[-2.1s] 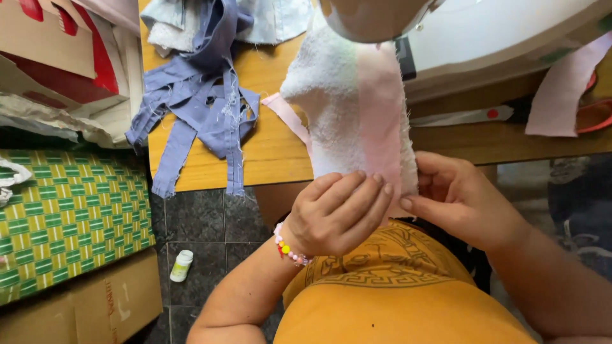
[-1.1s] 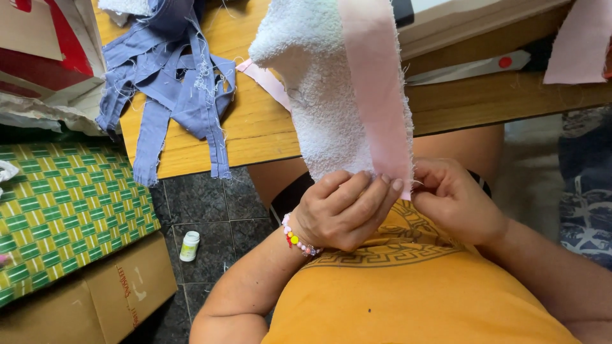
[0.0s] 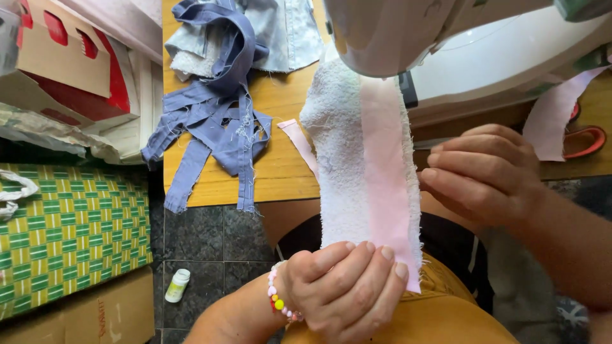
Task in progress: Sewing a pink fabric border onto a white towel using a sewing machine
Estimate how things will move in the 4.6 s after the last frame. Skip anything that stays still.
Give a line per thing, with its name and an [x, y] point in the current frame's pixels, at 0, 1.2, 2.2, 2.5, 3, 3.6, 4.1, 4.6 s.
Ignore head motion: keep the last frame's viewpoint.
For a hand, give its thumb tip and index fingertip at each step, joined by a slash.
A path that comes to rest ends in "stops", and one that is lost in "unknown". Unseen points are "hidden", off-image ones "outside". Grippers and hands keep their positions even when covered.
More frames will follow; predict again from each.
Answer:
white towel with pink fabric border: [361, 153] [375, 138] [368, 140] [368, 139] [352, 103] [353, 109] [353, 113] [354, 128]
left hand: [396, 282]/[401, 269] [389, 114]/[397, 93] [381, 116]/[399, 102] [377, 120]/[396, 108] [378, 144]/[398, 122] [388, 166]/[403, 145] [372, 178]/[379, 145] [348, 41]/[332, 50]
right hand: [422, 182]/[426, 173] [391, 163]/[380, 156] [378, 169]/[368, 162] [376, 166]/[369, 160] [386, 153]/[380, 154] [390, 155]/[372, 142] [390, 132]/[385, 159] [391, 145]/[379, 150]

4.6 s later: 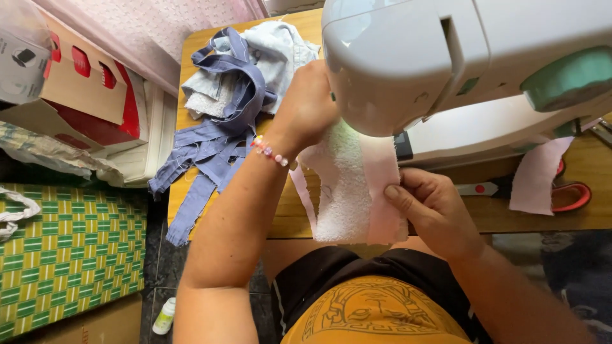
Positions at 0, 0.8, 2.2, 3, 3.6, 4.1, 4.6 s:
left hand: [350, 95]/[335, 102] [351, 142]/[343, 129] [353, 197]/[361, 131] [353, 205]/[367, 122] [357, 220]/[379, 141] [359, 225]/[387, 143] [359, 222]/[385, 141]
right hand: [388, 190]/[377, 194] [387, 192]/[373, 195] [387, 189]/[380, 199] [391, 182]/[382, 192] [381, 198]/[372, 198] stops

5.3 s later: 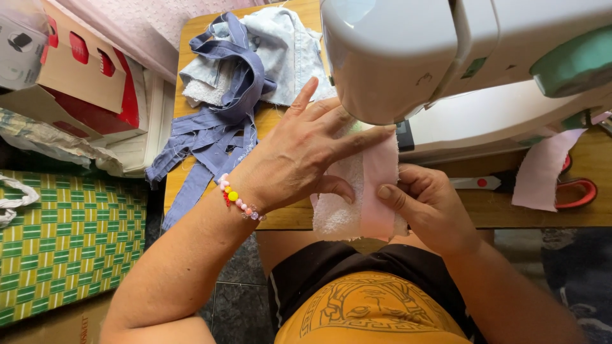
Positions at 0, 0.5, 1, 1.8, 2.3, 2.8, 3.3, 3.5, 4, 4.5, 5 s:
white towel with pink fabric border: [361, 169] [362, 172] [353, 152] [356, 156] [365, 174] [368, 174] [367, 171] stops
left hand: [349, 196]/[390, 130] [360, 202]/[387, 141] [387, 225]/[401, 192] [408, 235]/[410, 211] [374, 235]/[389, 147] [375, 211]/[386, 130] [375, 206]/[385, 131] [376, 205]/[385, 129] [369, 203]/[391, 129] [363, 203]/[392, 129] [355, 209]/[395, 129]
right hand: [380, 190]/[369, 187] [389, 189]/[374, 180] [396, 201]/[372, 177] [403, 200]/[374, 183] [388, 195]/[372, 202] [388, 197]/[371, 200] [387, 195]/[373, 200] [386, 195]/[371, 198] [385, 195]/[373, 199] [386, 193]/[374, 196] [386, 192]/[372, 190]

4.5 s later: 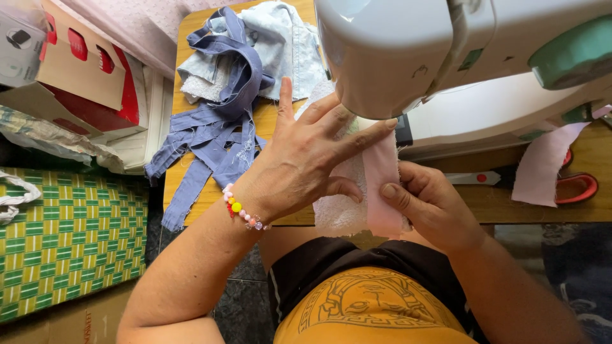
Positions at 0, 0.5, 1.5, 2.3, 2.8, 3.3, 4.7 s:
white towel with pink fabric border: [363, 164] [363, 164] [361, 163] [352, 148] [357, 156] [359, 155] [366, 170]
left hand: [361, 198]/[390, 123] [353, 205]/[393, 123] [351, 208]/[396, 118] [389, 229]/[401, 205] [390, 245]/[404, 223] [409, 277]/[413, 246] [373, 202]/[390, 126]
right hand: [384, 188]/[372, 191] [384, 187]/[370, 185] [387, 184]/[375, 186] [400, 193]/[374, 170] [388, 196]/[371, 181] [385, 194]/[390, 207] [386, 196]/[378, 203]

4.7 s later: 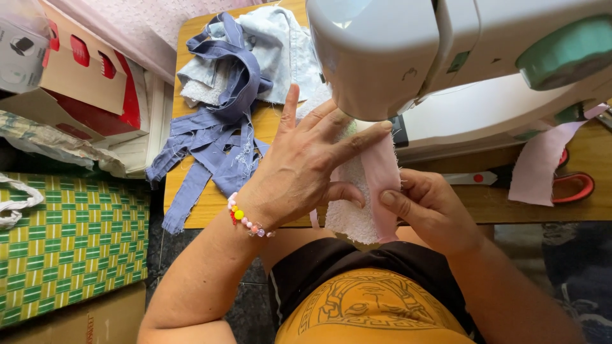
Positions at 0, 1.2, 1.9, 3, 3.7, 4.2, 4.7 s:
white towel with pink fabric border: [363, 170] [364, 164] [361, 169] [350, 152] [359, 170] [360, 166] [361, 164]
left hand: [370, 202]/[386, 127] [359, 195]/[388, 123] [353, 208]/[391, 121] [404, 267]/[394, 234] [362, 219]/[385, 133] [360, 212]/[384, 128] [362, 206]/[384, 126]
right hand: [383, 196]/[376, 203] [385, 193]/[372, 196] [385, 197]/[373, 189] [383, 210]/[370, 214] [387, 215]/[373, 220] [385, 212]/[369, 212] [384, 208]/[363, 206]

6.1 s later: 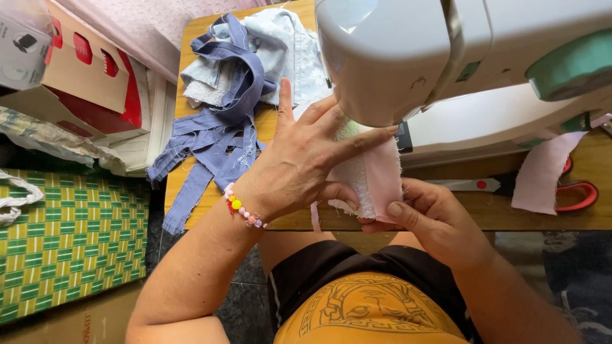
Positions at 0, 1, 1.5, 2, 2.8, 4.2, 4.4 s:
white towel with pink fabric border: [363, 164] [352, 151] [354, 151] [349, 150] [354, 167] [358, 158] [357, 157]
left hand: [365, 207]/[390, 131] [379, 227]/[389, 205] [390, 214]/[391, 211] [392, 223]/[390, 212] [346, 200]/[372, 136] [360, 195]/[370, 123] [360, 194]/[369, 120]
right hand: [390, 207]/[367, 201] [403, 221]/[370, 187] [400, 224]/[371, 203] [408, 186]/[388, 171] [386, 198]/[368, 179] [389, 188]/[371, 168] [386, 185]/[370, 167]

